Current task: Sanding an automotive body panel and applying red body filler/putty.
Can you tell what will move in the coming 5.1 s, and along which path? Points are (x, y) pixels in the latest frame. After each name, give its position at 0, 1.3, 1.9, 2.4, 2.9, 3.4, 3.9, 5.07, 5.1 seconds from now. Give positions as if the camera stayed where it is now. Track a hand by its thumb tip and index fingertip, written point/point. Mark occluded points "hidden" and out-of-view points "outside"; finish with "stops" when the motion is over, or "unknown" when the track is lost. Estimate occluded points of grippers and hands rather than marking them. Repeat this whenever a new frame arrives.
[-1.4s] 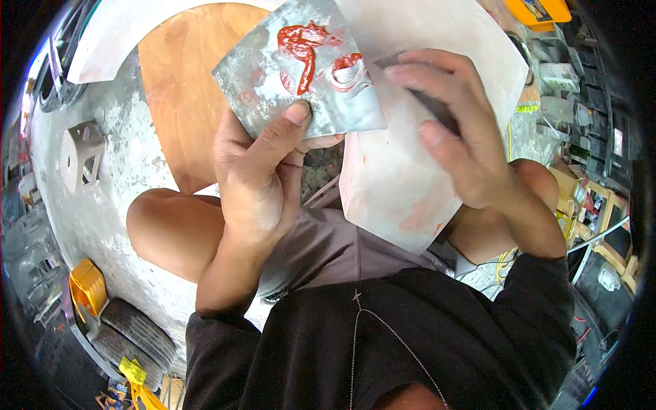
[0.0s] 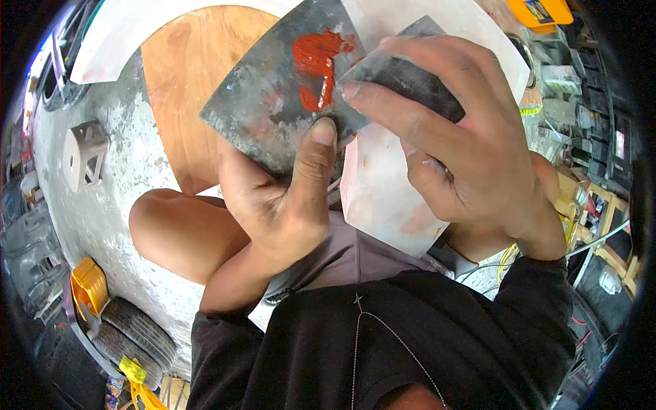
metal mixing plate with red putty: (289, 87) (328, 90) (317, 74) (299, 82) (252, 61) (297, 78) (314, 84) (265, 76) (271, 78)
dark metal putty spreader: (408, 74) (446, 83) (401, 97) (407, 83) (408, 102) (419, 60) (437, 72) (431, 61) (425, 64)
left hand: (328, 132)/(275, 86) (331, 117)/(327, 85) (314, 112)/(317, 78) (319, 113)/(284, 82) (262, 96)/(239, 56) (292, 114)/(289, 77) (320, 107)/(308, 85) (287, 109)/(265, 79) (295, 111)/(268, 83)
right hand: (433, 144)/(367, 96) (462, 151)/(411, 124) (420, 143)/(388, 106) (439, 140)/(378, 92) (426, 162)/(369, 131) (443, 115)/(384, 78) (448, 138)/(394, 108) (443, 108)/(397, 52) (445, 114)/(396, 59)

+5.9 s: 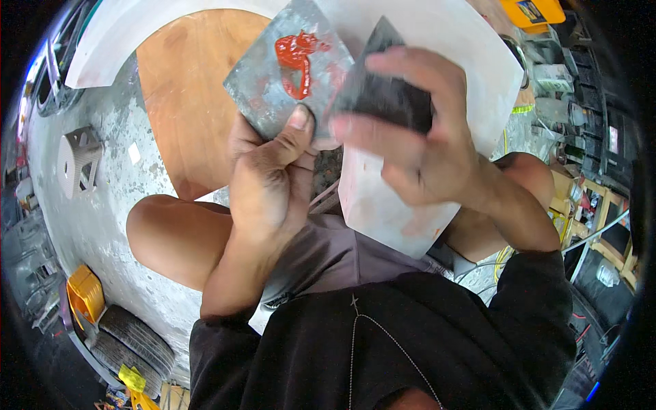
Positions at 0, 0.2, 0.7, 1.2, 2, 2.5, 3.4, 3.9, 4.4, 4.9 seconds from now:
metal mixing plate with red putty: (291, 74) (284, 77) (312, 88) (309, 79) (275, 90) (259, 70) (307, 96) (307, 85) (277, 83) (287, 91)
dark metal putty spreader: (381, 90) (407, 58) (433, 78) (388, 112) (388, 105) (404, 113) (426, 77) (402, 107) (428, 70) (376, 110)
left hand: (295, 111)/(289, 73) (285, 111)/(279, 76) (319, 111)/(305, 88) (314, 118)/(306, 86) (296, 118)/(261, 90) (263, 104)/(250, 67) (320, 118)/(308, 96) (309, 116)/(307, 82) (292, 114)/(276, 87) (309, 122)/(271, 90)
right hand: (412, 141)/(355, 121) (433, 103)/(374, 64) (444, 146)/(391, 110) (408, 159)/(375, 126) (415, 161)/(356, 124) (424, 180)/(386, 159) (449, 137)/(391, 106) (413, 163)/(398, 117) (431, 114)/(385, 73) (410, 160)/(354, 128)

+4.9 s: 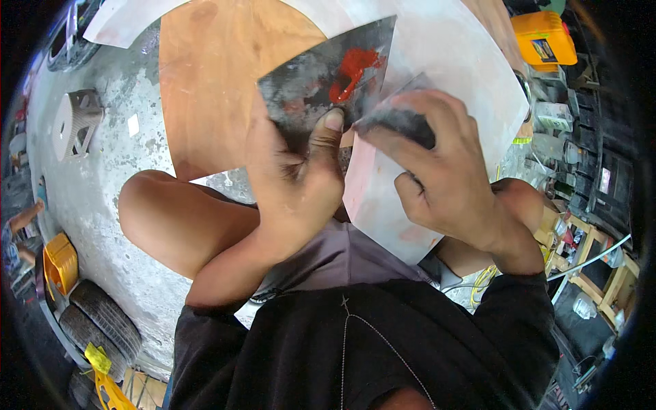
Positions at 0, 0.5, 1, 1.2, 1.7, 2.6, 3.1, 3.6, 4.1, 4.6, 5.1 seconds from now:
metal mixing plate with red putty: (328, 82) (327, 68) (329, 79) (338, 81) (335, 78) (326, 74) (265, 56) (316, 67) (345, 82) (325, 75) (294, 63)
dark metal putty spreader: (400, 118) (406, 115) (453, 91) (461, 94) (449, 102) (420, 95) (405, 111) (469, 98) (477, 109) (447, 99) (415, 124)
left hand: (343, 115)/(312, 77) (333, 103)/(323, 68) (331, 111)/(323, 81) (344, 107)/(333, 85) (344, 106)/(334, 79) (340, 111)/(310, 80) (279, 92)/(251, 52) (317, 105)/(292, 61) (342, 115)/(335, 84) (323, 110)/(316, 77) (307, 90)/(285, 64)
right hand: (421, 169)/(377, 131) (415, 169)/(384, 149) (459, 147)/(415, 107) (449, 149)/(409, 121) (457, 149)/(428, 104) (437, 147)/(395, 96) (396, 172)/(379, 148) (456, 152)/(428, 118) (459, 152)/(439, 123) (442, 133)/(421, 93) (433, 177)/(387, 141)

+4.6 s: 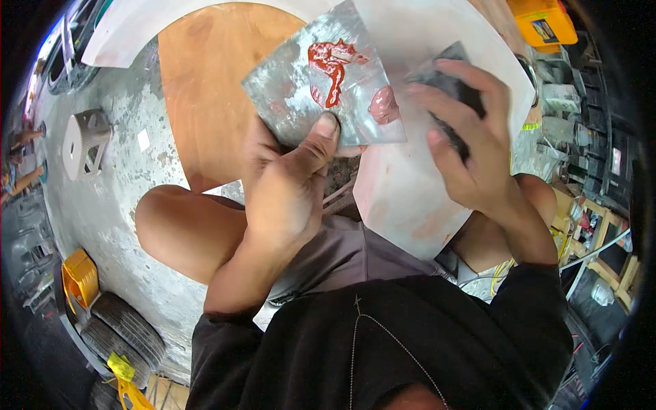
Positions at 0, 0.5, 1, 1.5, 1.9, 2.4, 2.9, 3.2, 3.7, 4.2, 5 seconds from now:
metal mixing plate with red putty: (324, 82) (291, 74) (316, 78) (257, 67) (236, 63) (245, 68) (265, 66) (274, 70) (268, 69) (267, 71) (285, 74)
dark metal putty spreader: (449, 94) (419, 122) (443, 88) (457, 135) (541, 71) (497, 52) (510, 84) (512, 63) (485, 58) (496, 57) (513, 46)
left hand: (325, 118)/(316, 85) (306, 100)/(283, 75) (315, 108)/(310, 74) (260, 107)/(238, 78) (230, 101)/(220, 73) (240, 103)/(235, 74) (257, 96)/(250, 70) (261, 102)/(263, 78) (254, 101)/(257, 78) (252, 110)/(256, 83) (268, 110)/(269, 84)
right hand: (447, 130)/(421, 91) (441, 175)/(392, 143) (452, 133)/(417, 95) (481, 177)/(444, 139) (541, 75)/(526, 52) (502, 59)/(487, 46) (518, 89)/(499, 72) (518, 69)/(502, 52) (502, 68)/(488, 46) (505, 64)/(488, 44) (518, 53)/(506, 39)

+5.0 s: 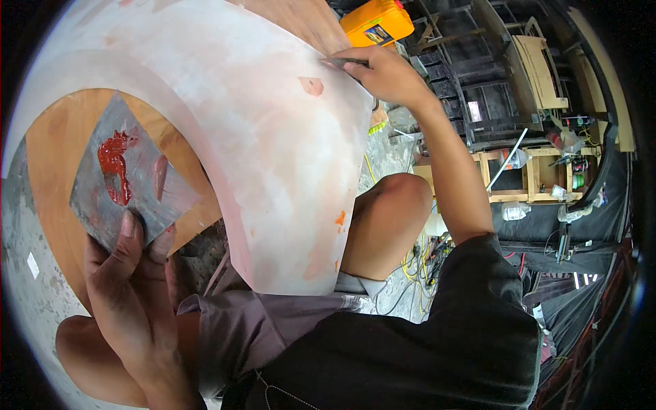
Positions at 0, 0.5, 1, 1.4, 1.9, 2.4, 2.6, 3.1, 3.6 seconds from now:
metal mixing plate with red putty: (128, 172) (131, 176) (135, 177) (139, 179) (138, 178) (146, 181) (141, 180) (142, 175) (137, 183)
dark metal putty spreader: (344, 64) (362, 66) (344, 57) (338, 54) (329, 55) (350, 63) (339, 61) (344, 86) (335, 54)
left hand: (122, 217)/(118, 185) (124, 219)/(122, 186) (128, 221)/(123, 190) (132, 224)/(128, 189) (129, 222)/(125, 190) (137, 223)/(133, 191) (134, 225)/(129, 193) (130, 220)/(130, 189) (127, 222)/(124, 192)
right hand: (350, 68)/(337, 59) (365, 69)/(349, 58) (345, 56)/(334, 47) (339, 53)/(330, 45) (334, 58)/(326, 53) (354, 62)/(343, 54) (345, 62)/(336, 55) (354, 87)/(337, 78) (341, 53)/(333, 48)

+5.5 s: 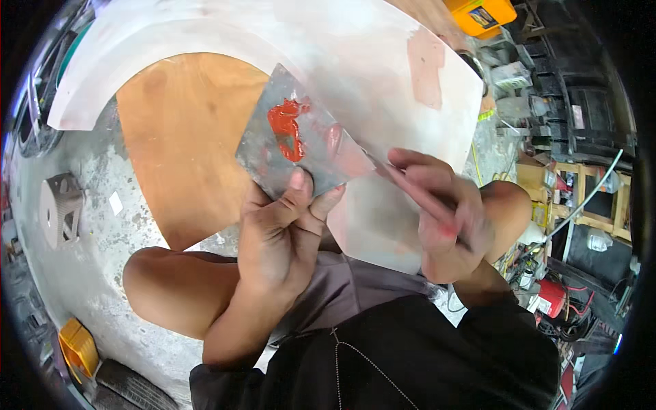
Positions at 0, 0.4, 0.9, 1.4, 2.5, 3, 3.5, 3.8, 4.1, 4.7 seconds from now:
metal mixing plate with red putty: (297, 138) (283, 146) (257, 139) (265, 137) (290, 137) (309, 137) (259, 153) (249, 139) (340, 213) (333, 204)
dark metal putty spreader: (405, 187) (379, 156) (426, 42) (445, 71) (440, 183) (444, 152) (412, 187) (485, 111) (478, 77) (459, 85)
left hand: (296, 180)/(290, 140) (289, 192)/(279, 144) (246, 185)/(246, 145) (253, 179)/(252, 140) (270, 171)/(272, 136) (313, 180)/(282, 139) (259, 193)/(197, 161) (235, 169)/(213, 135) (326, 231)/(325, 179) (328, 214)/(329, 180)
right hand: (431, 244)/(439, 202) (364, 206)/(342, 202) (456, 54)/(418, 42) (472, 81)/(436, 71) (456, 204)/(429, 190) (452, 193)/(416, 169) (407, 230)/(389, 207) (508, 127)/(470, 100) (492, 90)/(464, 73) (485, 109)/(459, 91)

